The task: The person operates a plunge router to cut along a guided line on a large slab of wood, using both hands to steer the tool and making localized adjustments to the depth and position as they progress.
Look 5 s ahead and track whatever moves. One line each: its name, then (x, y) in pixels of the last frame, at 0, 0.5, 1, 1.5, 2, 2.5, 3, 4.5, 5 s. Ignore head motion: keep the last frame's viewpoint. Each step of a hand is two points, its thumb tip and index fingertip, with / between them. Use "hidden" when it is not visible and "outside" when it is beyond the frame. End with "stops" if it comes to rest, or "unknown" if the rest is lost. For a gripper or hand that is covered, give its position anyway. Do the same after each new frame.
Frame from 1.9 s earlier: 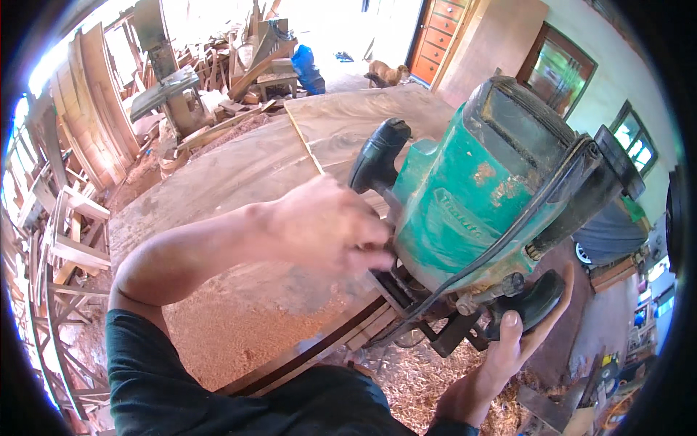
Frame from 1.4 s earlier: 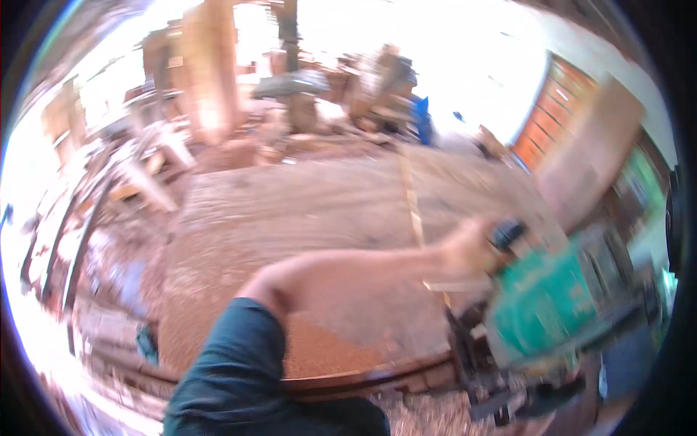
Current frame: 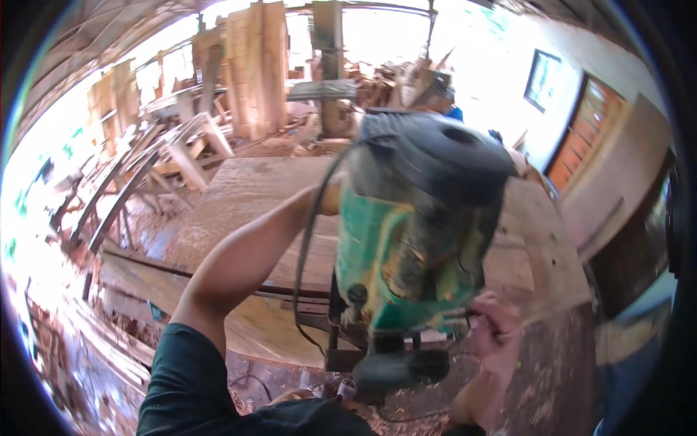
green and black plunge router: (405, 251) (372, 234) (442, 260) (379, 262) (383, 261) (411, 276) (412, 272) (407, 269) (388, 225)
left hand: (383, 190)/(391, 177) (371, 178)/(376, 174) (219, 341)/(215, 326) (392, 340)/(391, 306) (381, 337)/(381, 310) (385, 335)/(388, 318) (384, 341)/(389, 316) (417, 323)/(373, 327) (402, 303)/(372, 299)
right hand: (465, 328)/(465, 310) (463, 300)/(506, 190) (422, 242)/(459, 128) (388, 224)/(363, 112) (406, 237)/(369, 100) (481, 242)/(433, 156) (478, 254)/(436, 172) (472, 216)/(464, 191) (410, 300)/(401, 295)

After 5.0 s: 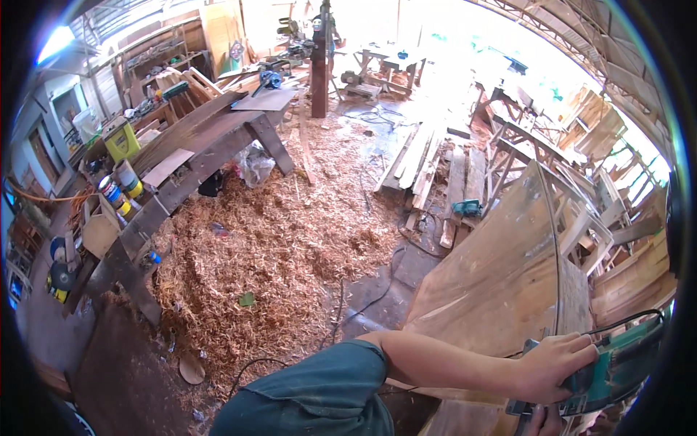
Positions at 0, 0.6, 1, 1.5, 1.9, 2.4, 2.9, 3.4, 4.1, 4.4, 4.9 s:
green and black plunge router: (608, 368) (603, 374) (602, 373) (600, 372) (606, 379) (592, 406) outside outside outside (560, 434) (562, 431)
left hand: (560, 391)/(589, 357) (561, 391)/(589, 358) (555, 390)/(586, 363) (565, 379)/(581, 359) (548, 397)/(586, 371) (557, 378)/(583, 384) (624, 360)/(615, 379) (594, 394)/(580, 415) (592, 395)/(579, 413) (570, 373)/(556, 405) (551, 375)/(554, 401)
right hand: (538, 409)/(536, 405) (536, 409)/(543, 394) (524, 417)/(525, 408) (525, 431)/(524, 421) (523, 426)/(538, 411) (507, 433)/outside outside outside outside (522, 373)/outside (540, 398)/outside

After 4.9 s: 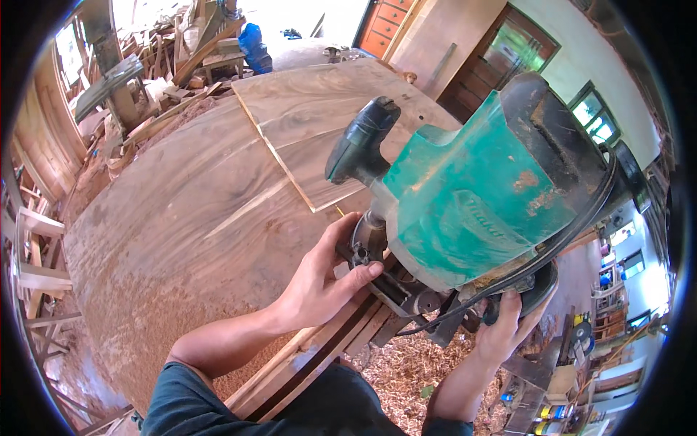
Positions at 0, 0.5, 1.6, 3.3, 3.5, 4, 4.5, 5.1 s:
left hand: (376, 268)/(358, 215) (354, 255)/(357, 223) (349, 239)/(355, 264) (360, 254)/(374, 254) (364, 249)/(363, 243) (354, 264)/(363, 250) (344, 155)/(338, 122) (371, 142)/(363, 146)

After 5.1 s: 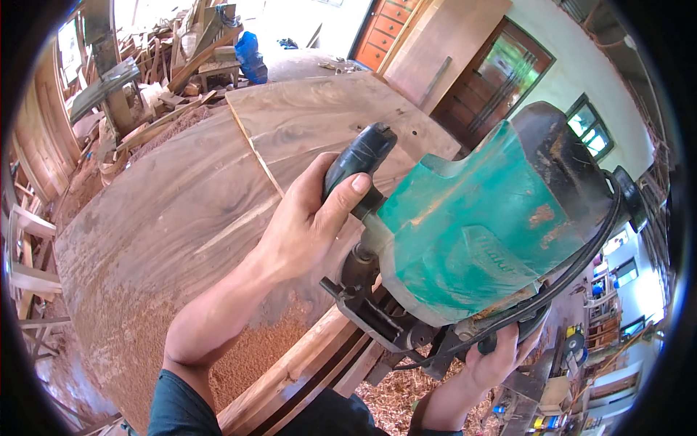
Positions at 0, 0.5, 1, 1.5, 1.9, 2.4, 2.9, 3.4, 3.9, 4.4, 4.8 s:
green and black plunge router: (479, 234) (483, 234) (478, 234) (483, 239) (479, 237) (477, 242) (467, 243) stops
left hand: (364, 176)/(355, 175) (362, 174)/(355, 169) (358, 173)/(355, 173) (362, 177)/(354, 177) (361, 174)/(354, 172) (360, 182)/(355, 179) (330, 265)/(321, 246) (355, 292)/(325, 308) (344, 313)/(360, 289) (360, 315)/(339, 289) (320, 289)/(331, 273)
right hand: (507, 318)/(539, 283) (507, 331)/(542, 303) (511, 334)/(539, 307) (508, 334)/(526, 307) (511, 330)/(541, 304) (504, 330)/(536, 306) (502, 324)/(537, 298) (494, 320)/(533, 288) (500, 320)/(534, 287) (502, 323)/(539, 298) (505, 323)/(536, 301)

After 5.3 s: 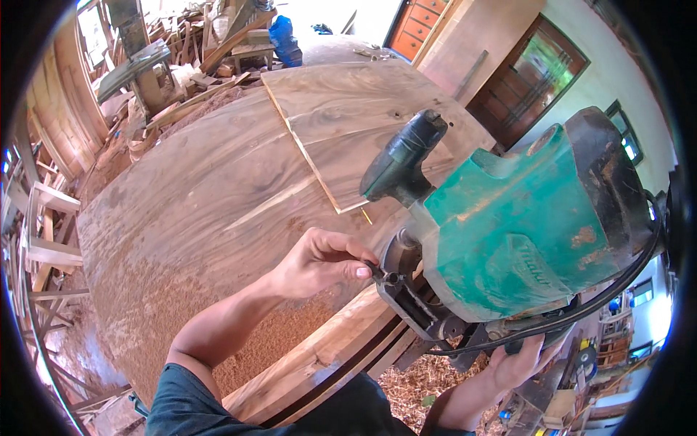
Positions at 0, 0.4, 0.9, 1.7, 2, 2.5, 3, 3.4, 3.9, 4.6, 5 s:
green and black plunge router: (514, 234) (516, 234) (517, 233) (514, 234) (509, 227) (503, 223) (501, 220) (508, 225) (505, 227) (534, 232) (525, 232)
left hand: (364, 274)/(375, 264) (365, 273)/(378, 265) (366, 274)/(378, 264) (380, 287)/(399, 266) (382, 288)/(405, 286) (394, 284)/(352, 272) (379, 289)/(373, 271) (363, 288)/(359, 272) (358, 281)/(370, 271) (437, 179)/(420, 167) (435, 173)/(422, 161)
right hand: (541, 328)/(565, 306) (546, 329)/(564, 308) (543, 327)/(565, 306) (533, 323)/(567, 293) (532, 313)/(571, 283) (530, 310)/(574, 282) (530, 313)/(572, 280) (534, 314)/(573, 282) (536, 321)/(566, 285) (543, 325)/(574, 301) (540, 335)/(572, 310)

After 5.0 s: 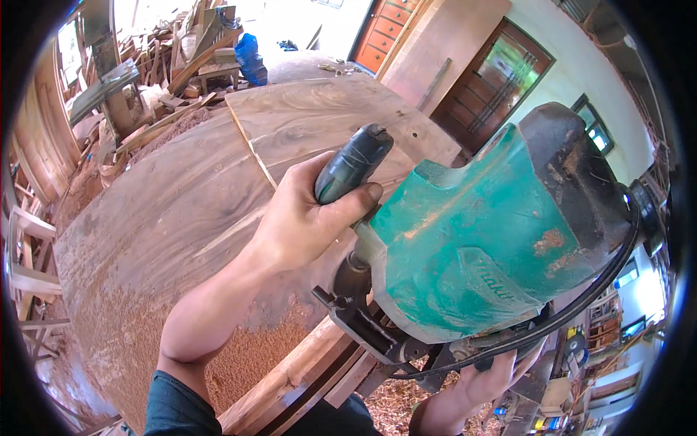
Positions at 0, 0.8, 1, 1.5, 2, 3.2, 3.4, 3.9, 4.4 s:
green and black plunge router: (479, 242) (492, 244) (487, 243) (486, 241) (485, 242) (468, 233) (470, 231) (472, 231) (474, 244)
left hand: (377, 193)/(366, 181) (378, 195)/(366, 181) (376, 196)/(364, 182) (375, 195)/(364, 178) (379, 195)/(362, 186) (345, 294)/(313, 308) (348, 290)/(316, 307) (336, 276)/(348, 250) (342, 234)/(342, 205)
right hand: (509, 340)/(543, 311) (513, 342)/(543, 316) (514, 341)/(540, 315) (519, 341)/(536, 310) (510, 340)/(549, 309) (509, 331)/(549, 289) (512, 327)/(553, 284) (513, 325)/(551, 284) (510, 328)/(543, 294)

